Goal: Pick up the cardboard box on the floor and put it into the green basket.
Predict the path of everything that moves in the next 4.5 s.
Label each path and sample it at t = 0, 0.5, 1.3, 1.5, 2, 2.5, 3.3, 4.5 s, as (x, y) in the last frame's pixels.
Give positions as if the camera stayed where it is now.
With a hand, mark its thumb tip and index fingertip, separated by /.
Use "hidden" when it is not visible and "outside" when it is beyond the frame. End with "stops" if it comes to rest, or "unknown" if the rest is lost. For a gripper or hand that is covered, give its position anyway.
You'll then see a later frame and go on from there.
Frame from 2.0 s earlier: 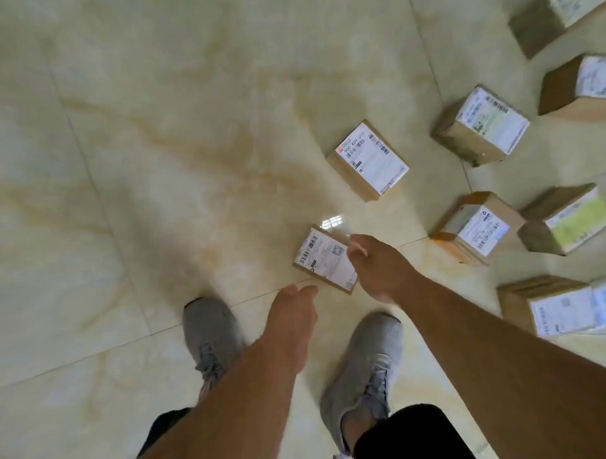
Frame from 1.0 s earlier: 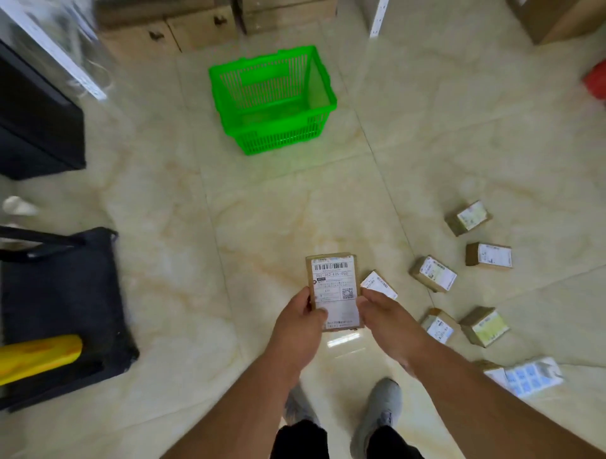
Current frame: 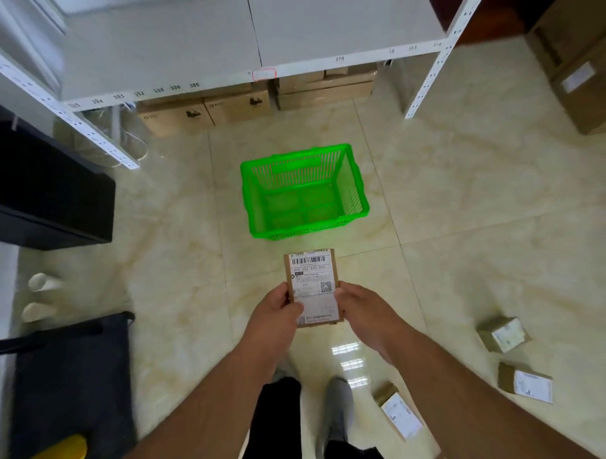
small cardboard box with white barcode and QR label: (313, 287) (277, 206) (285, 185) (281, 192) (275, 198) stops
left hand: (298, 312)/(313, 288) (263, 217)/(274, 201) (288, 187)/(288, 183) (286, 195)/(286, 190) (283, 198)/(280, 195) (282, 198)/(282, 193) (341, 234)/(343, 230) (409, 409)/(393, 392)
right hand: (338, 292)/(319, 295) (290, 191)/(277, 203) (292, 173)/(293, 178) (286, 181)/(290, 186) (275, 189)/(278, 188) (280, 189)/(280, 186) (360, 228)/(355, 230) (420, 451)/(420, 450)

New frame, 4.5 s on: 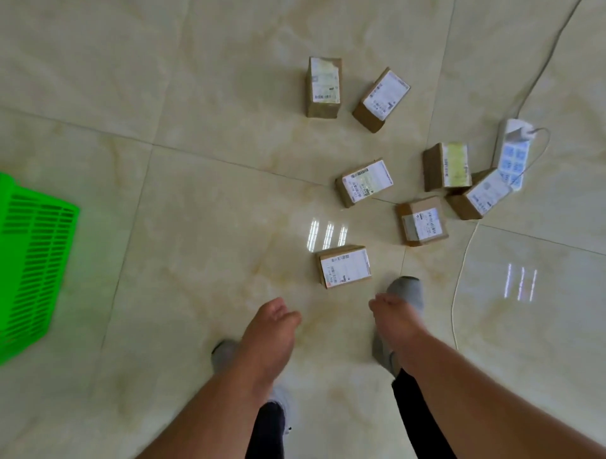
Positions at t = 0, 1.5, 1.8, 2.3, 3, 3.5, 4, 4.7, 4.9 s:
small cardboard box with red-logo white label: (344, 266) (259, 270) (154, 301) outside outside outside outside stops
left hand: (303, 313)/(288, 303) (263, 297)/(262, 276) (145, 344)/(141, 313) outside outside outside outside outside outside
right hand: (372, 303)/(371, 301) (283, 263)/(260, 265) (164, 296)/(141, 301) outside outside outside outside outside outside

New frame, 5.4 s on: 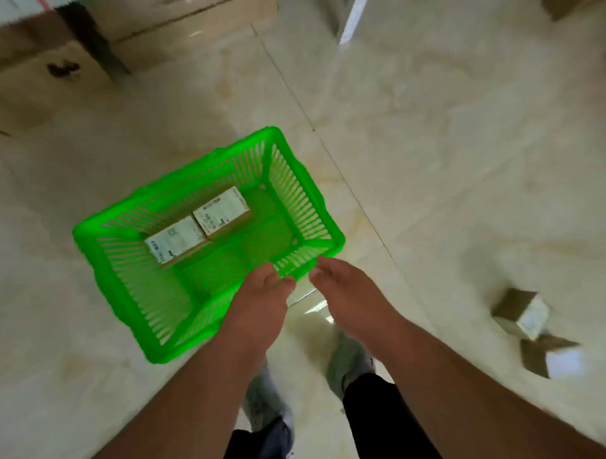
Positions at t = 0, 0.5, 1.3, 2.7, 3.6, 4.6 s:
small cardboard box with yellow-stained white label: (503, 412) (503, 412) (503, 412) (509, 418) (418, 439) (247, 307)
left hand: (295, 276)/(275, 263) (463, 398)/(428, 363) outside (528, 452)/(529, 436) outside (264, 348)/(255, 332)
right hand: (312, 269)/(310, 280) (493, 415)/(490, 414) outside (541, 427)/(522, 418) outside/(433, 447) (266, 294)/(249, 292)

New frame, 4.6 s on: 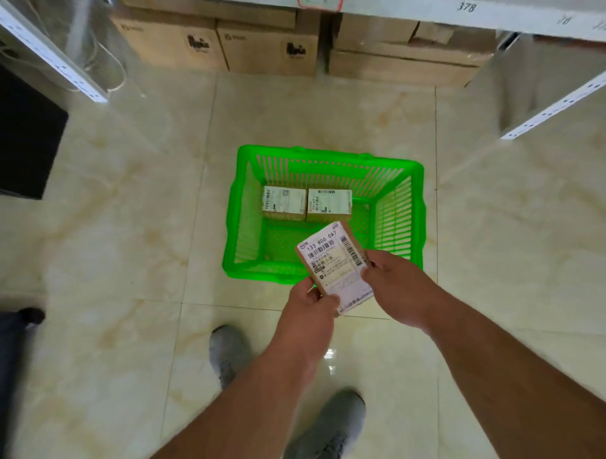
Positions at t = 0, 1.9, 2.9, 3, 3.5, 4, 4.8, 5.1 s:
small cardboard box with yellow-stained white label: (336, 268) (280, 243) stops
left hand: (335, 303)/(340, 285) (287, 231)/(292, 235) outside outside outside outside outside outside
right hand: (365, 265)/(347, 257) (309, 232)/(308, 220) outside outside outside outside outside outside

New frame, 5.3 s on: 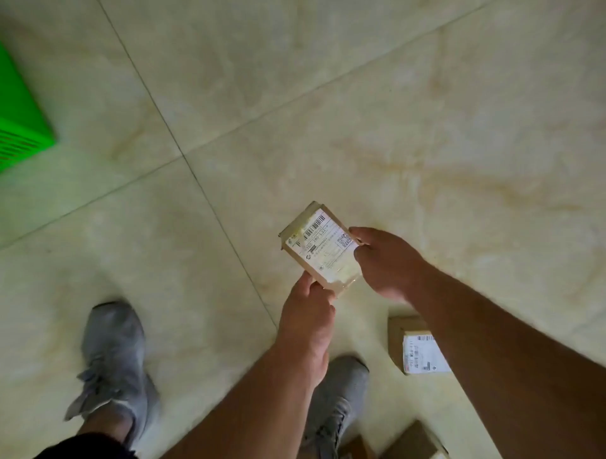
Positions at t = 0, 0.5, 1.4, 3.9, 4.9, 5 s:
small cardboard box with yellowish taped label: (322, 249) outside outside outside stops
left hand: (333, 295)/(338, 260) outside unknown
right hand: (364, 245)/(345, 232) (8, 134)/(3, 136) outside outside outside outside

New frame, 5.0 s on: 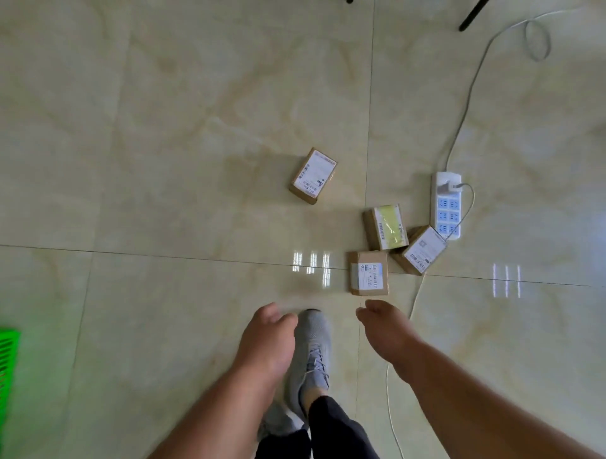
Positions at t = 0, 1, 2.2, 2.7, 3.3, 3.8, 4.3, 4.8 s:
small cardboard box with short blue-white label: (368, 273) (373, 275) outside outside outside outside outside outside
left hand: (291, 317)/(285, 307) (372, 287)/(372, 278) outside outside outside outside outside outside
right hand: (362, 313)/(360, 313) (384, 284)/(375, 282) outside outside outside outside outside outside

